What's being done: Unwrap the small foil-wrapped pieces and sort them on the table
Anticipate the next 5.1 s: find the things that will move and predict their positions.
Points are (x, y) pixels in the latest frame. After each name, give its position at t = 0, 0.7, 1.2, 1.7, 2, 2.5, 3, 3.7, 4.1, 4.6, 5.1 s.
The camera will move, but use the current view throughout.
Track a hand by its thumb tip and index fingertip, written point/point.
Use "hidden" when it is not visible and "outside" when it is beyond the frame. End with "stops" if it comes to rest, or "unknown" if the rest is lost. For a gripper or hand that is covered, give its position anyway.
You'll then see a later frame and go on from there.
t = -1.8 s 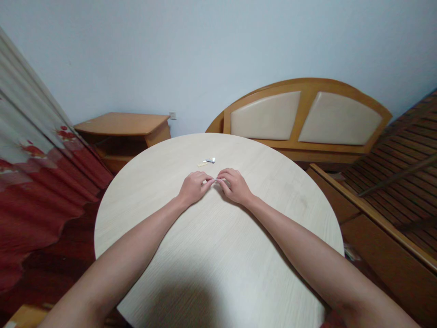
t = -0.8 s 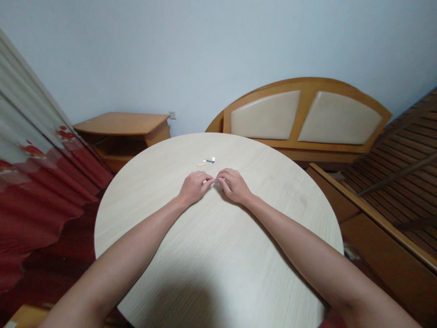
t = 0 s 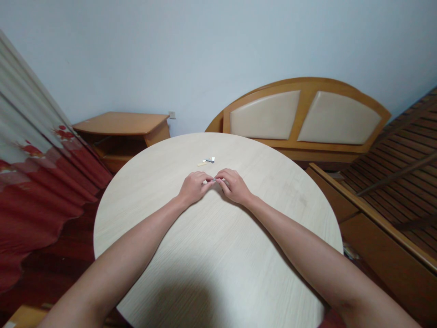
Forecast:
thin blue-gray piece: (214, 180) (200, 193) stops
small dark gray piece: (212, 162) (212, 162) (212, 162) (212, 162) (212, 162) (213, 162) (237, 167) (213, 181) stops
white piece: (213, 159) (213, 159) (213, 159) (213, 159) (233, 163) (212, 159) stops
left hand: (215, 182)/(214, 183) (196, 194)/(193, 194) (198, 192)/(196, 191) (199, 180)/(198, 184) (200, 179)/(198, 185) (199, 180)/(198, 185) (199, 180)/(198, 184) (211, 185)/(212, 182) stops
right hand: (216, 180)/(214, 182) (218, 180)/(217, 178) (220, 176)/(217, 177) (217, 165)/(211, 163) (238, 170)/(231, 167) (219, 165)/(211, 164) (240, 170)/(234, 168) (219, 182)/(214, 181) stops

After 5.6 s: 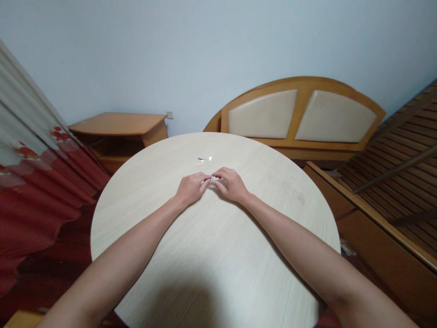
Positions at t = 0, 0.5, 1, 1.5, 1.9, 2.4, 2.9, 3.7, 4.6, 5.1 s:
small dark gray piece: (212, 179) (212, 180) (212, 179) (227, 183) (233, 187) stops
white piece: (210, 159) (210, 159) (210, 159) (210, 159) (210, 159) (210, 159) (220, 161) (210, 182) stops
left hand: (209, 181)/(212, 180) (209, 181)/(211, 181) (209, 181)/(210, 180) (205, 178)/(208, 178) (203, 177)/(205, 176) (197, 173)/(200, 173) (193, 171)/(197, 171) (210, 183)/(210, 181) stops
right hand: (213, 182)/(212, 179) (213, 182)/(211, 180) (214, 181)/(211, 181) (230, 184)/(226, 183) (237, 189)/(232, 188) (224, 169)/(217, 166) (226, 168)/(222, 168) (214, 182)/(209, 181) (214, 180)/(214, 183) (214, 181)/(213, 182)

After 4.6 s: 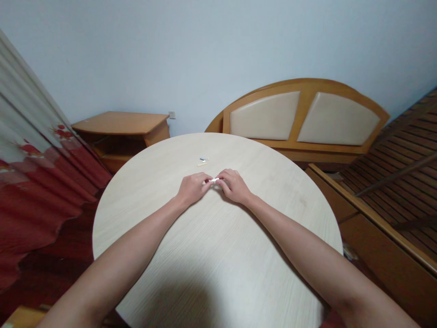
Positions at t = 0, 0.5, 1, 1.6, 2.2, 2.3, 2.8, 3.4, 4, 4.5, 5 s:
white piece: (214, 179) (214, 181) (214, 180) (217, 176) (225, 174) stops
long tan piece: hidden hidden hidden hidden hidden hidden (200, 165) (240, 165) (218, 177) (214, 177) (213, 176)
left hand: (212, 182)/(212, 182) (212, 183)/(212, 182) (213, 181)/(214, 182) (212, 182)/(211, 179) (202, 175)/(203, 173) (199, 173)/(201, 171) (192, 168)/(195, 169) (193, 170)/(196, 171) (213, 185)/(212, 178) (211, 180)/(211, 182) (209, 177)/(208, 180)
right hand: (216, 180)/(216, 183) (216, 181)/(215, 183) (217, 179)/(215, 181) (221, 177)/(219, 176) (228, 175)/(229, 173) (227, 173)/(226, 171) (204, 168)/(200, 168) (243, 168)/(239, 166) (219, 175)/(217, 175) (216, 176)/(215, 176) (217, 178)/(214, 177)

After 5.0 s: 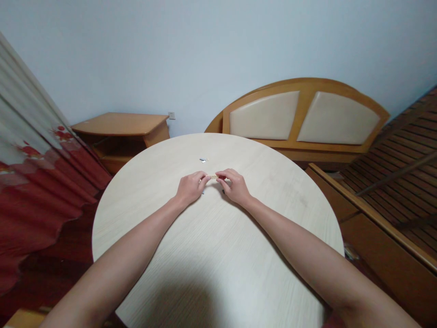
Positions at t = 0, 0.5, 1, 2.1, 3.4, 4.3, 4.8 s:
long tan piece: (213, 177) (213, 175) (213, 176) (192, 175) (195, 174) (195, 174) hidden
tiny white piece: (204, 161) (204, 161) (204, 161) (204, 161) (235, 165) (234, 168) (224, 170)
left hand: (209, 177)/(208, 180) (211, 179)/(211, 174) (209, 178)/(211, 178) (191, 176)/(188, 175) (188, 170)/(190, 175) (188, 171)/(189, 175) (205, 178)/(207, 177)
right hand: (217, 179)/(214, 177) (218, 177)/(215, 175) (218, 177)/(215, 179) (212, 180)/(210, 173) (239, 167)/(235, 166) (235, 169)/(233, 166) (226, 174)/(223, 169)

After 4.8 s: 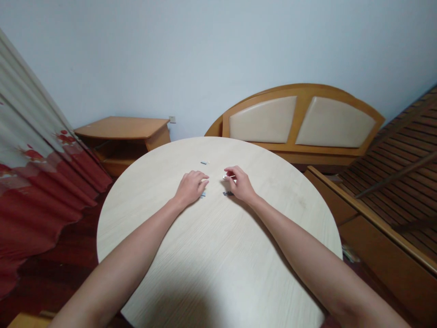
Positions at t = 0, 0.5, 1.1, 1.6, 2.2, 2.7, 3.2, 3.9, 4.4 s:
tiny white piece: (225, 174) (215, 183) (215, 183) (226, 179) hidden hidden (232, 179) hidden hidden
tiny tan piece: (208, 163) (208, 163) (208, 163) (208, 163) (208, 163) (220, 166) (247, 173) (215, 183) (199, 177)
left hand: (207, 181)/(208, 181) (214, 186)/(213, 186) (213, 185)/(212, 185) (210, 185)/(211, 183) (205, 180)/(207, 180) (200, 178)/(203, 178) (198, 176)/(200, 177) (213, 186)/(213, 186) (197, 177)/(198, 178)
right hand: (227, 177)/(224, 172) (217, 185)/(212, 182) (218, 184)/(213, 184) (228, 182)/(227, 181) (225, 171)/(219, 167) (224, 170)/(220, 169) (249, 175)/(247, 172) (217, 185)/(214, 185) (220, 182)/(217, 179)

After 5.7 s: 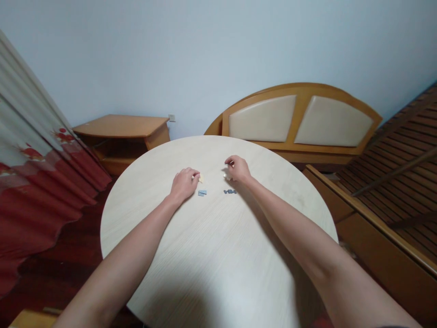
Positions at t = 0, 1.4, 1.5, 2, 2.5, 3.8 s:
short blue-gray piece: (227, 165) (197, 192) (196, 192) (196, 192) (196, 192) hidden
bunch of dark gray pieces: (230, 191) hidden hidden (276, 199) (281, 199) (281, 199)
bunch of white pieces: (226, 176) (226, 176) (226, 176) (226, 176) (229, 177) (273, 178)
left hand: (198, 175)/(200, 176) (197, 194)/(191, 196) (196, 189)/(189, 195) (193, 184)/(187, 192) (192, 181)/(186, 190) (187, 177)/(184, 187)
right hand: (230, 168)/(224, 165) (219, 190)/(217, 189) (220, 192)/(218, 194) (266, 195)/(266, 200) (234, 178)/(231, 173) (189, 197)/(184, 198)

